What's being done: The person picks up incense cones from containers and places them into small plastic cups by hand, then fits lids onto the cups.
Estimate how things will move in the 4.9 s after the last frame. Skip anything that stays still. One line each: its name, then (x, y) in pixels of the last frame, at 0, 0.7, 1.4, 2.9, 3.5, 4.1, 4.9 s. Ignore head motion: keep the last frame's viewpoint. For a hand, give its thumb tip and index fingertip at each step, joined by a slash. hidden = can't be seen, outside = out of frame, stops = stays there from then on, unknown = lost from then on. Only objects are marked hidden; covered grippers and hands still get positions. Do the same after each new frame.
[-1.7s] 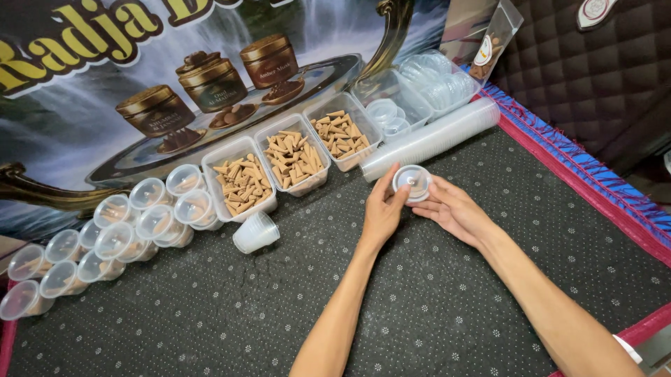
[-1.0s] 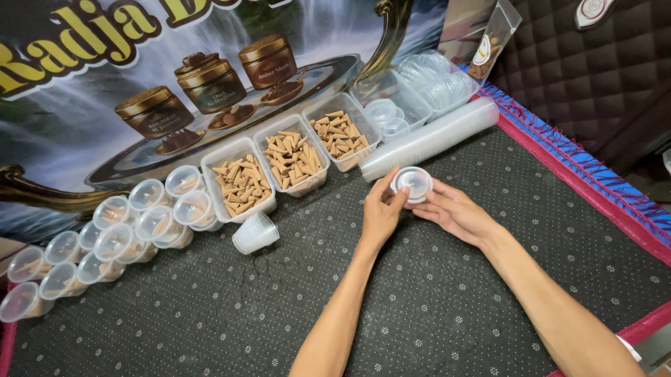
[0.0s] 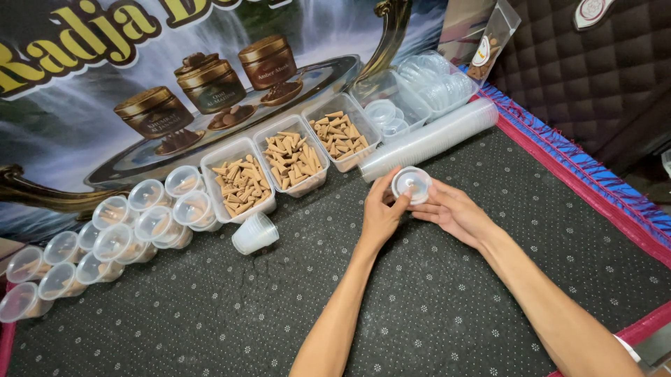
lidded clear cup of incense cones: (412, 185) (413, 185) (413, 186) (101, 261) (74, 232) stops
left hand: (409, 193)/(399, 166) (410, 191)/(397, 167) (396, 183)/(398, 171) (105, 278)/(84, 240) (84, 236)/(48, 231) (82, 236)/(40, 235) (260, 236)/(255, 220)
right hand: (427, 190)/(415, 174) (417, 197)/(412, 174) (417, 200)/(416, 170) (120, 267)/(118, 240) (91, 240)/(79, 229) (92, 237)/(81, 228) (272, 235)/(267, 222)

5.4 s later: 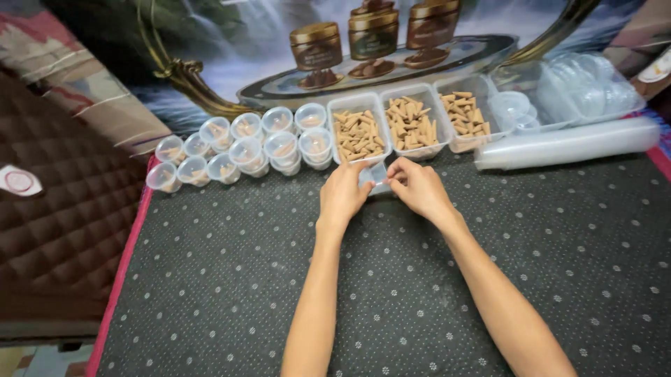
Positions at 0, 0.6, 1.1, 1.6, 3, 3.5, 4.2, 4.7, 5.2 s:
small clear plastic cup: (385, 177) (464, 173) (467, 170) (466, 166) (463, 167) (457, 167) (455, 168) (460, 166) (461, 166)
left hand: (373, 184)/(370, 163) (471, 187)/(463, 152) (470, 188)/(457, 150) (471, 185)/(454, 147) (463, 185)/(453, 149) (465, 184)/(451, 150) stops
right hand: (392, 183)/(389, 178) (473, 177)/(466, 177) (485, 121)/(482, 120) (469, 98)/(464, 98) (473, 116)/(477, 117) (461, 160)/(457, 159) (461, 163)/(457, 163) (464, 120)/(463, 119) (453, 95)/(451, 96)

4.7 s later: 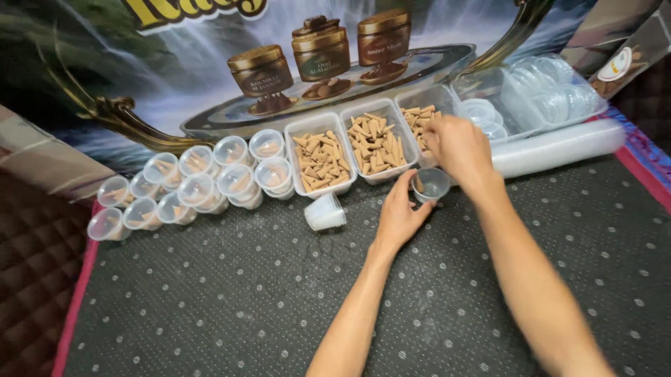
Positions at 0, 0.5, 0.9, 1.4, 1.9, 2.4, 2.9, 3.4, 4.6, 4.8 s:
tan incense cone: hidden hidden hidden hidden hidden hidden hidden (435, 132) (431, 178) (430, 186)
right hand: (429, 137)/(428, 134) (418, 106)/(416, 107) (424, 104)/(423, 100) (439, 185)/(440, 180) (434, 186)/(436, 181) (438, 148)/(439, 150) (411, 113)/(410, 112) (440, 137)/(428, 126) (428, 189)/(421, 185) (443, 157)/(436, 151)

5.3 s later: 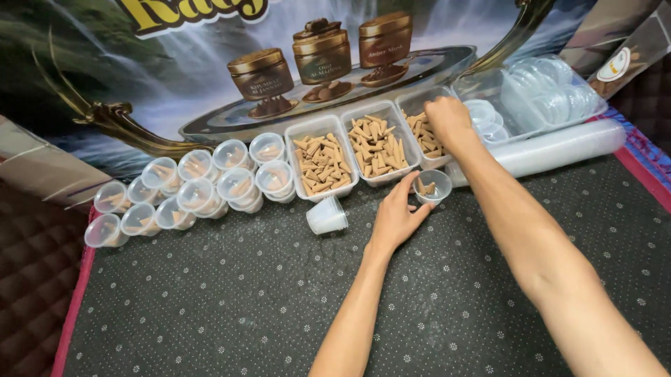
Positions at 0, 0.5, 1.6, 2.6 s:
small clear plastic cup: (432, 187) (433, 188) (431, 189) (515, 204)
tan incense cone: hidden hidden (432, 190) (516, 206)
left hand: (432, 210)/(418, 172) (433, 210)/(419, 174) (433, 210)/(419, 173) (513, 226)/(498, 188)
right hand: (433, 113)/(433, 113) (437, 114)/(436, 111) (444, 195)/(445, 194) (528, 187)/(522, 185)

